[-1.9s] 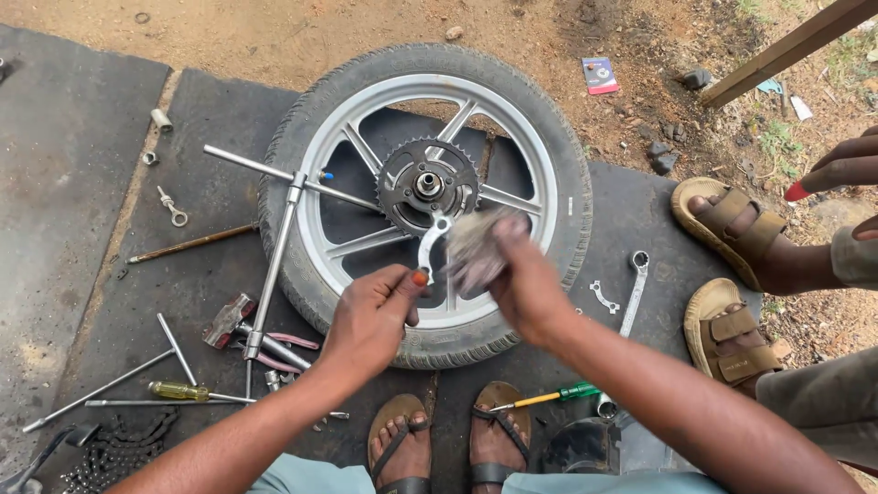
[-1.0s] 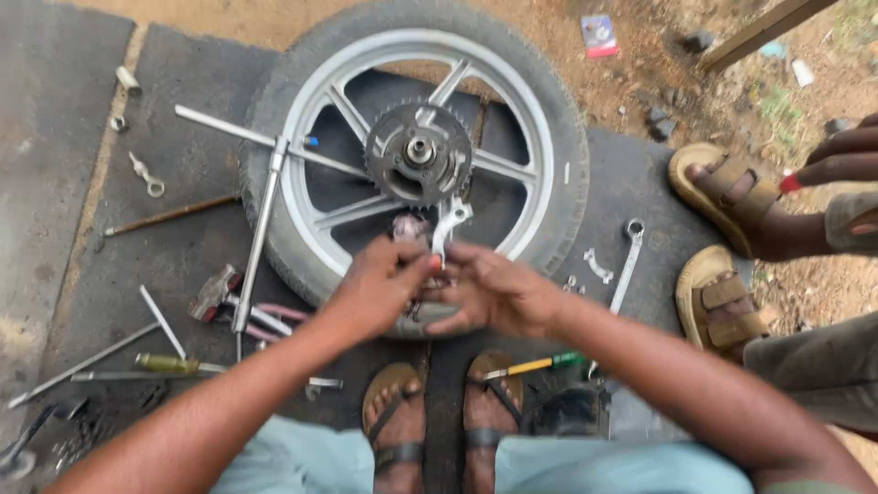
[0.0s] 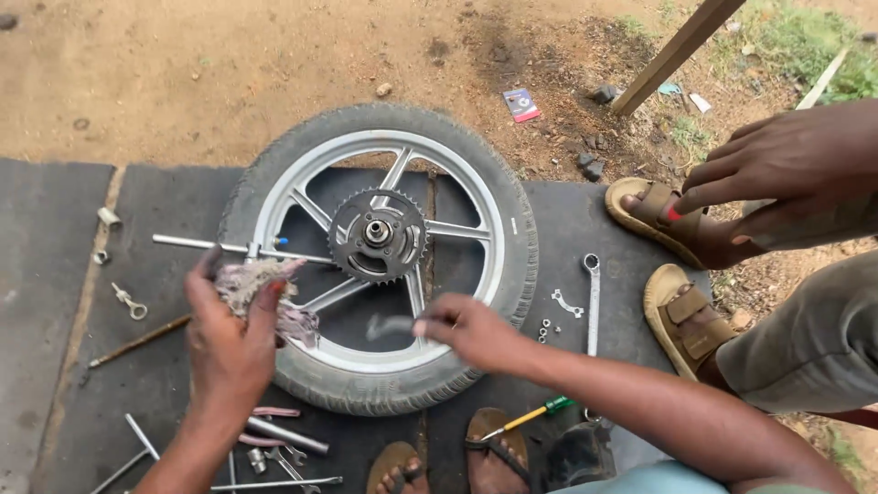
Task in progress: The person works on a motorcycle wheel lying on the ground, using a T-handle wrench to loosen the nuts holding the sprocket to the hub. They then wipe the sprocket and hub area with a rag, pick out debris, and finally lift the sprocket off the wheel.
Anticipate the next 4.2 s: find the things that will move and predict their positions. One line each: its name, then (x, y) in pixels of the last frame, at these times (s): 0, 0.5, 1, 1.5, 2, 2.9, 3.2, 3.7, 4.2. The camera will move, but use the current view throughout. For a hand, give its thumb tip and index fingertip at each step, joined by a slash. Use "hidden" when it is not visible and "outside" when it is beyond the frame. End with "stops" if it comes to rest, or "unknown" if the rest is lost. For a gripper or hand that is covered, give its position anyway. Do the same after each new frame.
pink and white cleaning rag: (266, 295) (358, 318) (316, 276) (165, 289) (222, 256) (229, 265) (227, 270) (231, 267) (235, 271)
curved silver lock plate: (391, 324) (388, 314) (385, 304) (538, 194) (555, 277) (546, 281) stops
left hand: (278, 286)/(235, 258) (366, 308)/(377, 314) (319, 290)/(327, 286) (138, 286)/(173, 287) (228, 266)/(239, 267) (227, 268)/(251, 272) (223, 273)/(250, 275) (230, 276)/(251, 282) (251, 278)/(258, 259)
right hand: (417, 331)/(418, 335) (383, 346)/(384, 356) (402, 323)/(412, 337) (542, 220)/(540, 217) (565, 286)/(570, 286) (541, 328)/(546, 305) (542, 334)/(539, 317) (540, 329)/(537, 320) (534, 332)/(536, 324)

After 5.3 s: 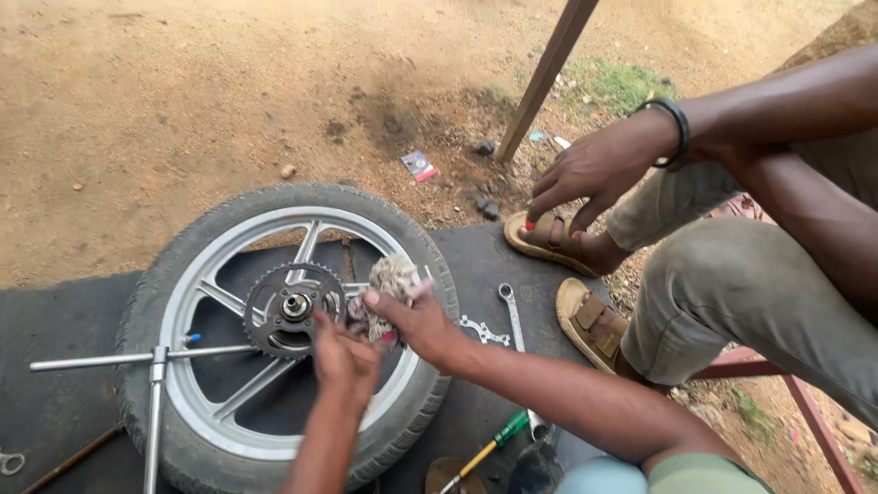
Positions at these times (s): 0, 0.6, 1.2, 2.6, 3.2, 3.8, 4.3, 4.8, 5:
pink and white cleaning rag: (392, 288) (398, 267) (368, 343) (392, 322) (406, 351) (401, 357) (399, 352) (397, 346) (399, 344)
bunch of small steel nuts: hidden (328, 332) hidden hidden hidden (393, 357) hidden hidden hidden
left hand: (324, 318)/(354, 309) (296, 314)/(331, 280) (359, 328)/(377, 319) (346, 345)/(372, 357) (366, 335)/(377, 352) (379, 340)/(389, 335) (358, 337)/(395, 328) (382, 342)/(393, 339) (377, 338)/(403, 332)
right hand: (368, 306)/(361, 309) (380, 296)/(377, 260) (381, 353)/(377, 338) (386, 323)/(391, 310) (384, 335)/(400, 328) (388, 339)/(391, 331) (394, 378)/(375, 353) (398, 359)/(388, 335) (396, 375)/(384, 362)

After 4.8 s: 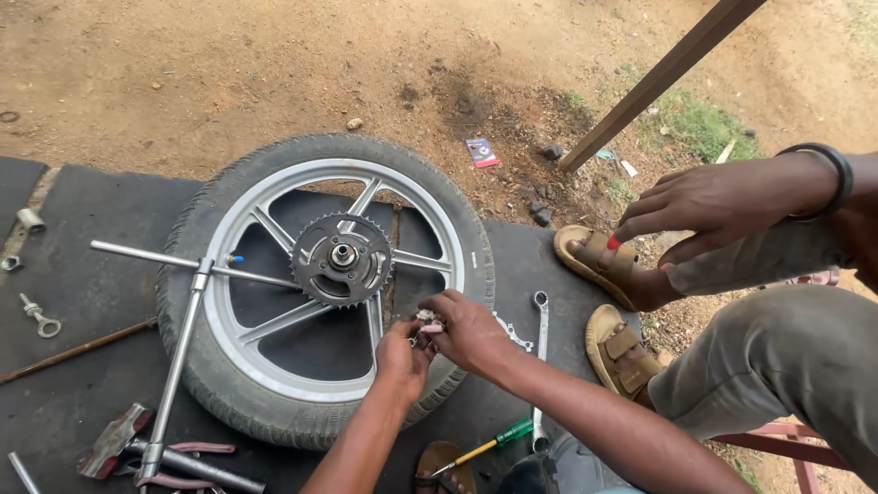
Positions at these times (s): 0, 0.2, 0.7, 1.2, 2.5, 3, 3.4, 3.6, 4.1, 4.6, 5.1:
pink and white cleaning rag: (428, 324) (430, 322) (436, 318) (402, 335) (468, 336) (437, 314) (430, 322) (428, 321) (417, 326) (399, 301) (447, 269)
bunch of small steel nuts: hidden hidden (404, 332) hidden hidden hidden hidden hidden (498, 306) stops
left hand: (406, 317)/(416, 316) (405, 311)/(432, 312) (390, 301)/(410, 302) (384, 304)/(421, 299) (464, 332)/(460, 327) (429, 310)/(433, 325) (426, 315)/(419, 343) (425, 315)/(415, 345) (402, 330)/(412, 318) (390, 303)/(414, 300) (236, 216)/(232, 234)
right hand: (427, 336)/(421, 310) (419, 351)/(409, 336) (424, 307)/(421, 294) (409, 351)/(395, 332) (446, 324)/(434, 331) (505, 302)/(503, 298) (507, 300)/(495, 294) (502, 301)/(486, 293) (512, 256)/(509, 251) (412, 329)/(395, 295) (433, 255)/(439, 264)

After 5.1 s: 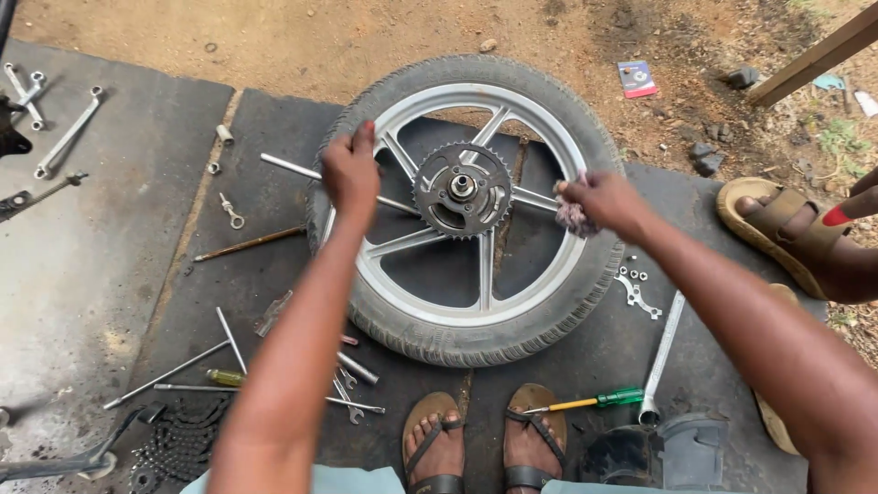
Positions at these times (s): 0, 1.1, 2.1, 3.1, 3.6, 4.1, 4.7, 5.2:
pink and white cleaning rag: (573, 209) (516, 223) (512, 219) (562, 218) (555, 217) (535, 248) (518, 215) (549, 215)
dark toothed sprocket: (462, 189) (449, 189) (445, 182) (488, 168) (461, 189) (289, 147) (274, 131) (305, 126)
left hand: (369, 131)/(366, 148) (391, 184)/(394, 181) (392, 171)/(393, 168) (491, 171)/(427, 81) (469, 196)/(397, 94) (272, 129)/(339, 67) (228, 89)/(344, 99) (306, 108)/(334, 62)
right hand: (560, 191)/(566, 202) (498, 187)/(496, 193) (504, 175)/(501, 181) (543, 137)/(529, 142) (544, 139)/(517, 164) (512, 230)/(495, 209) (528, 221)/(525, 180) (548, 205)/(546, 185)

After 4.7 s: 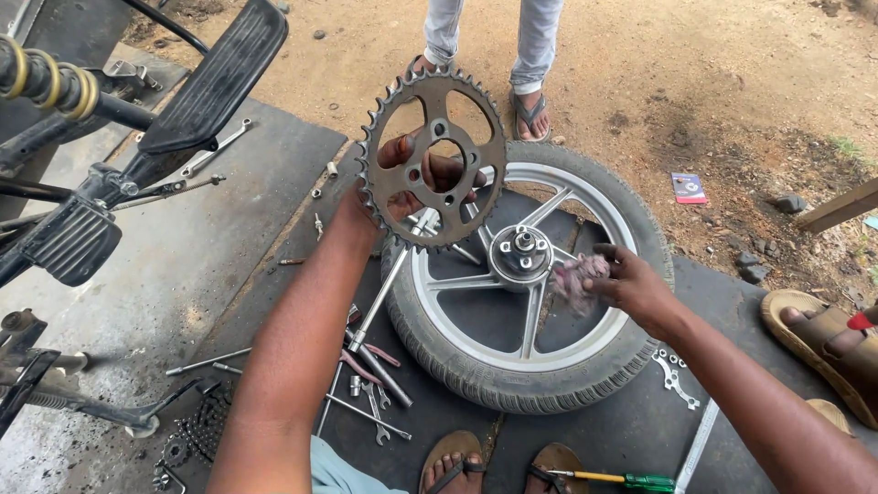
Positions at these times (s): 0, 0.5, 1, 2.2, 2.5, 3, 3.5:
pink and white cleaning rag: (579, 281) (608, 289) (634, 309) (623, 309) (684, 283) (662, 301) (599, 323)
dark toothed sprocket: (434, 159) (452, 160) (456, 176) (468, 222) (483, 237) (482, 252) (379, 297)
left hand: (403, 137)/(467, 158) (449, 154)/(465, 135) (466, 207)/(466, 133) (478, 243)/(470, 175) (487, 263)/(486, 196) (482, 279)/(490, 218) (386, 325)/(389, 261)
right hand: (588, 286)/(589, 253) (608, 279)/(608, 262) (622, 273)/(624, 295) (622, 300)/(636, 283) (667, 268)/(669, 263) (641, 281)/(645, 291) (578, 309)/(585, 313)

